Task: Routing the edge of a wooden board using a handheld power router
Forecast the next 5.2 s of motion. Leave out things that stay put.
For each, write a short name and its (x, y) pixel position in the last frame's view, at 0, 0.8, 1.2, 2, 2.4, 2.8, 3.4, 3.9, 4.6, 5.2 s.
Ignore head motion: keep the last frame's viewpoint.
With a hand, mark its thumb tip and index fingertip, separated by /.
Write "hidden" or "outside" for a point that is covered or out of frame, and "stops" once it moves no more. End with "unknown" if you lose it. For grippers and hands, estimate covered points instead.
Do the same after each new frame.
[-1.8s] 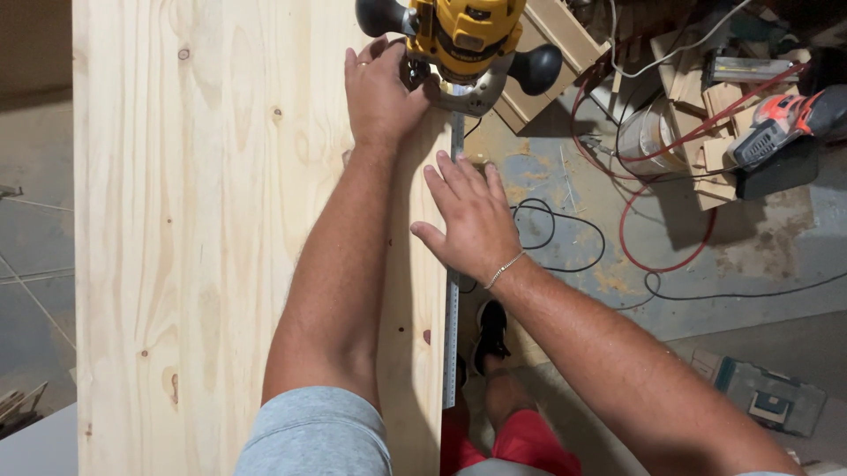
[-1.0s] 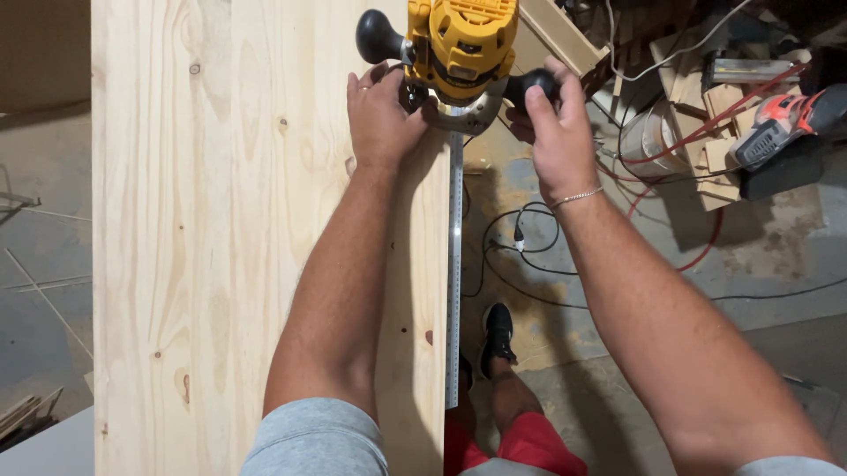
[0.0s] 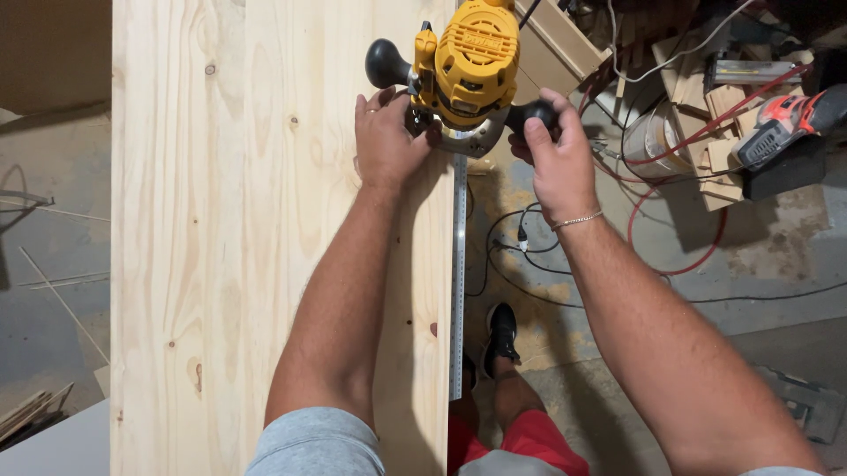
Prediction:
yellow DeWalt plunge router: (468, 71) (474, 92) (475, 97) (480, 117) (482, 129) (485, 141) (486, 160) (488, 174) (490, 187) (493, 197)
left hand: (437, 122)/(425, 112) (443, 145)/(419, 129) (444, 150)/(421, 133) (440, 169)/(423, 152) (439, 178)/(424, 161) (443, 187)/(424, 169) (443, 202)/(426, 184) (442, 212)/(427, 196) (441, 223)/(428, 202) (441, 232)/(429, 211)
right hand: (532, 121)/(539, 96) (543, 136)/(552, 109) (541, 145)/(550, 118) (544, 165)/(555, 136) (548, 180)/(556, 150) (547, 191)/(556, 161) (549, 211)/(558, 179) (546, 224)/(555, 192) (538, 240)/(548, 207) (537, 254)/(547, 221)

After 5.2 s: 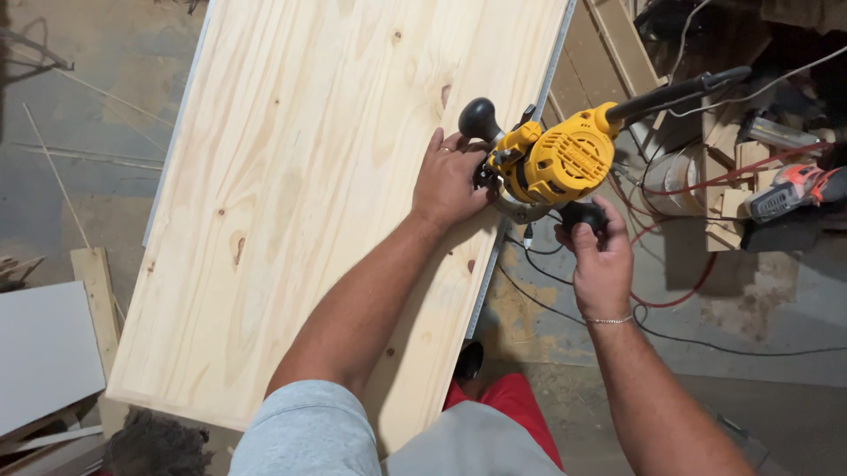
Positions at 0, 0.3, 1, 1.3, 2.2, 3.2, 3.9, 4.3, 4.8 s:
yellow DeWalt plunge router: (556, 164) (556, 168) (549, 174) (546, 169) (521, 176) (498, 218) (498, 214) (495, 221) (496, 226)
left hand: (493, 187)/(488, 165) (495, 193)/(488, 168) (500, 198)/(494, 176) (498, 199)/(490, 183) (480, 195)/(478, 172) (474, 195)/(459, 193) (476, 202)/(469, 184) (472, 211)/(464, 196) (474, 211)/(463, 201)
right hand: (584, 224)/(599, 198) (585, 231)/(605, 205) (387, 380)/(391, 331) (391, 380)/(395, 326) (392, 364)/(428, 317) (412, 432)/(407, 413) (402, 438)/(403, 419) stops

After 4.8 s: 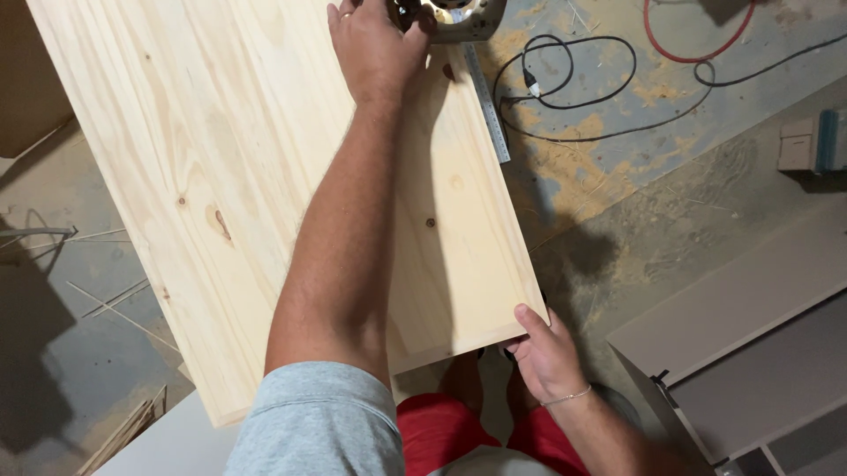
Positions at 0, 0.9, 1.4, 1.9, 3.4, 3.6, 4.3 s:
yellow DeWalt plunge router: (457, 15) (467, 32) (473, 38) (474, 39) (481, 41) stops
left hand: (421, 16)/(404, 18) (429, 34)/(410, 36) (435, 48)/(415, 38) (438, 52)/(422, 41) (446, 70)/(425, 56) (445, 72)/(428, 61) (454, 84)/(431, 61)

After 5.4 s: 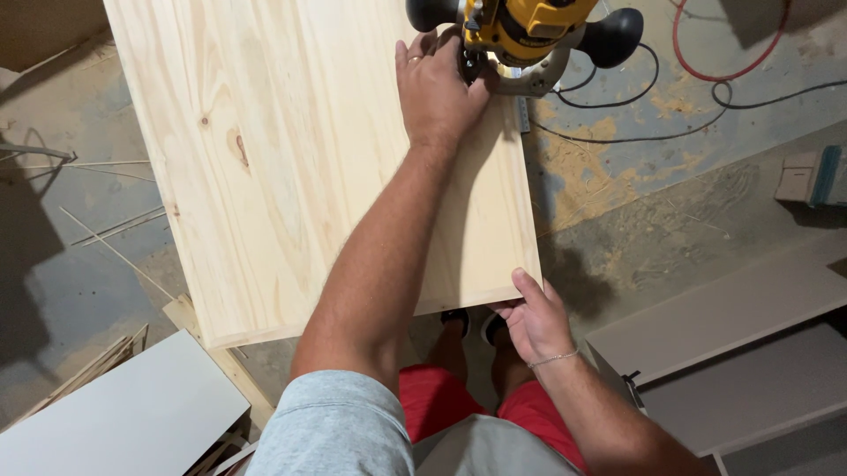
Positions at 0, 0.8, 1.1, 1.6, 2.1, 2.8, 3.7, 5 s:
yellow DeWalt plunge router: (524, 29) (534, 35) (540, 40) (546, 34) (553, 36) (558, 35) (561, 61) (566, 79)
left hand: (483, 75)/(470, 52) (492, 87)/(475, 68) (490, 94)/(477, 71) (496, 97)/(481, 83) (492, 108)/(481, 90) (500, 107)/(484, 92) (496, 124)/(482, 99) (502, 143)/(490, 116)
right hand: (517, 271)/(506, 261) (518, 270)/(508, 257) (518, 270)/(509, 256) (517, 269)/(507, 258) (518, 270)/(507, 260) (589, 124)/(632, 84) (534, 95)/(595, 0) (543, 118)/(611, 14)

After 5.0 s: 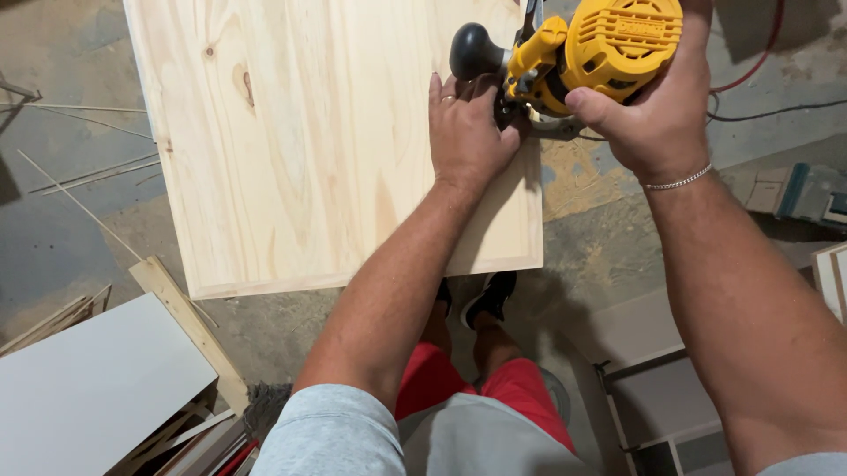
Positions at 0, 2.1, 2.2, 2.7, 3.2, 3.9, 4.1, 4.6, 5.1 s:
yellow DeWalt plunge router: (596, 56) (554, 155) (548, 161) (529, 167) (525, 164) (555, 142) (559, 131) (569, 154) (574, 162)
left hand: (518, 119)/(509, 91) (524, 153)/(519, 150) (528, 160)/(520, 158) (511, 168)/(495, 169) (482, 149)/(461, 153) (516, 171)/(502, 150) (513, 177)/(504, 151) (516, 202)/(511, 176) (517, 216)/(514, 200)
right hand: (575, 89)/outside (627, 193)/(690, 169) (635, 246)/(662, 219) (521, 252)/(515, 265) (515, 255)/(518, 288) (515, 257)/(493, 230) (511, 256)/(480, 238) (519, 244)/(507, 233) (504, 241)/(492, 214)

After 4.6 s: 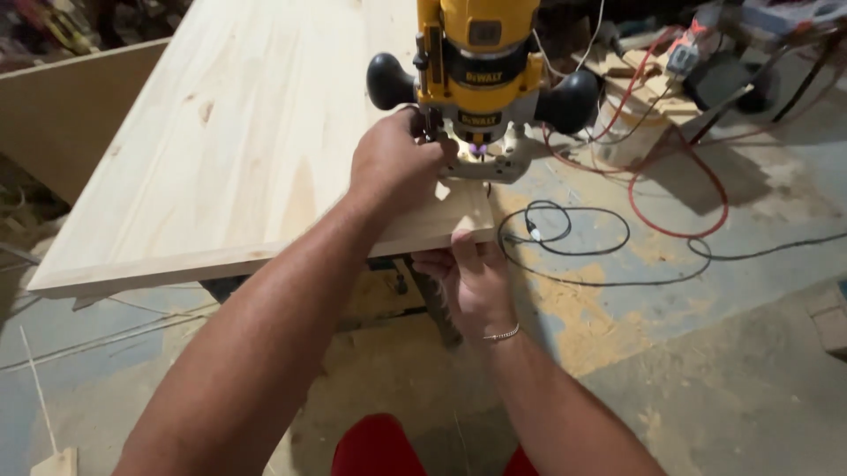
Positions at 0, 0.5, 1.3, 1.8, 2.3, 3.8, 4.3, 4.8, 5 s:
yellow DeWalt plunge router: (480, 73) (482, 61) (486, 70) (486, 72) (489, 80) (502, 83) (505, 83) (511, 88) (515, 91)
left hand: (445, 150)/(440, 138) (445, 155)/(443, 150) (445, 154)/(434, 156) (444, 161)/(436, 161) (446, 166)/(434, 168) (464, 170)/(445, 169) (472, 242)/(432, 172) (458, 236)/(434, 172) (456, 233)/(438, 162)
right hand: (468, 223)/(456, 226) (449, 225)/(436, 209) (454, 225)/(439, 216) (454, 223)/(443, 213) (453, 222)/(446, 208) (536, 140)/(530, 144) (538, 142)/(536, 152) (541, 143)/(542, 167) (544, 151)/(545, 172)

